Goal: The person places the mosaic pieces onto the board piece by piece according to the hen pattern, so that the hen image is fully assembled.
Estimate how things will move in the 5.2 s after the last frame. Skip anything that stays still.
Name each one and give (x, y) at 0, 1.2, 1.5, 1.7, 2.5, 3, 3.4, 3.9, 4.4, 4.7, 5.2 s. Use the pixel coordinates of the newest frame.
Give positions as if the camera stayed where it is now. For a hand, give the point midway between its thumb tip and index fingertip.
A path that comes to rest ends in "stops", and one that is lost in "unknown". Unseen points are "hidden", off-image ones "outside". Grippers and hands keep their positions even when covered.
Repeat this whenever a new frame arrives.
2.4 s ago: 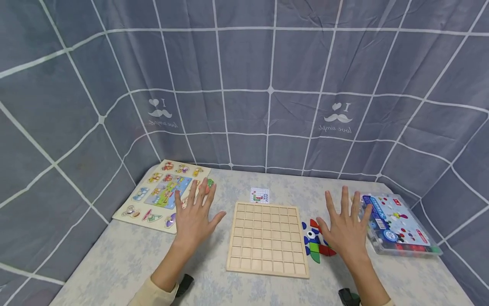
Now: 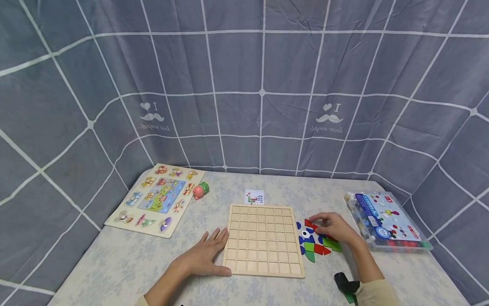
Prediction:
red quarter-circle mosaic piece: (314, 226) (316, 225) (317, 225) (317, 225) (308, 222) (282, 219) (258, 219) (246, 217) stops
right hand: (310, 227) (314, 228) (315, 228) (315, 228) (305, 224) (280, 221) (256, 221) (243, 219) stops

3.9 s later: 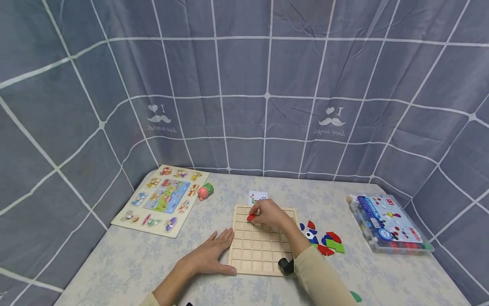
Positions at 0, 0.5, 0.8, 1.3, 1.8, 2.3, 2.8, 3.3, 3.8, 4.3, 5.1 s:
right hand: (248, 220) (246, 221) (245, 220) (246, 220) (248, 219) (265, 222) (293, 229) (303, 236) stops

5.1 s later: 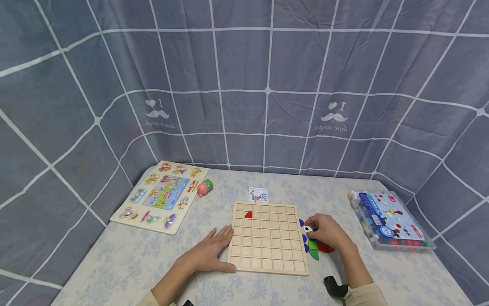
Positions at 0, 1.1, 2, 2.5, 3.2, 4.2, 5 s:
white eye mosaic piece: (308, 229) (307, 228) (305, 228) (303, 226) (277, 226) (247, 222) (248, 222)
right hand: (304, 232) (304, 231) (302, 231) (299, 229) (274, 229) (243, 226) (245, 225)

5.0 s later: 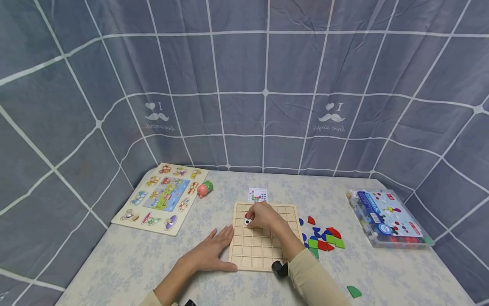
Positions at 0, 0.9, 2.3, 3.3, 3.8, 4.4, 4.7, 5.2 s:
red triangle mosaic piece: (330, 229) (330, 229) hidden (325, 220) (325, 221) (322, 221) (320, 220) (310, 220)
right hand: (245, 225) (257, 225) (324, 227) (322, 226) (322, 226) (318, 225) (316, 224) (305, 224)

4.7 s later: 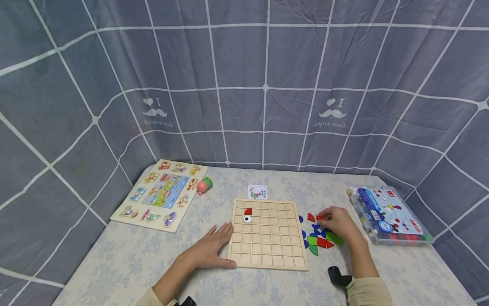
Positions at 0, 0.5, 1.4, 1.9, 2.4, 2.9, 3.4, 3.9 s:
red triangle mosaic piece: (320, 218) (310, 218) (273, 217) (256, 218) (241, 218) stops
right hand: (315, 221) (305, 221) (269, 219) (252, 221) (238, 222) (236, 223) (237, 223) (241, 223)

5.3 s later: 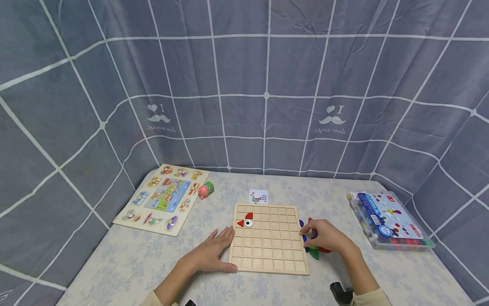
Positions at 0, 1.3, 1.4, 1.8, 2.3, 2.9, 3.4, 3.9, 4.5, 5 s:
light green square mosaic piece: hidden (313, 241) (312, 241) (312, 241) (312, 240) (313, 239) (309, 238) (287, 240) (261, 237) (249, 233)
right hand: (299, 241) (307, 244) (307, 244) (309, 244) (309, 244) (311, 241) (306, 241) (285, 241) (260, 239) (247, 235)

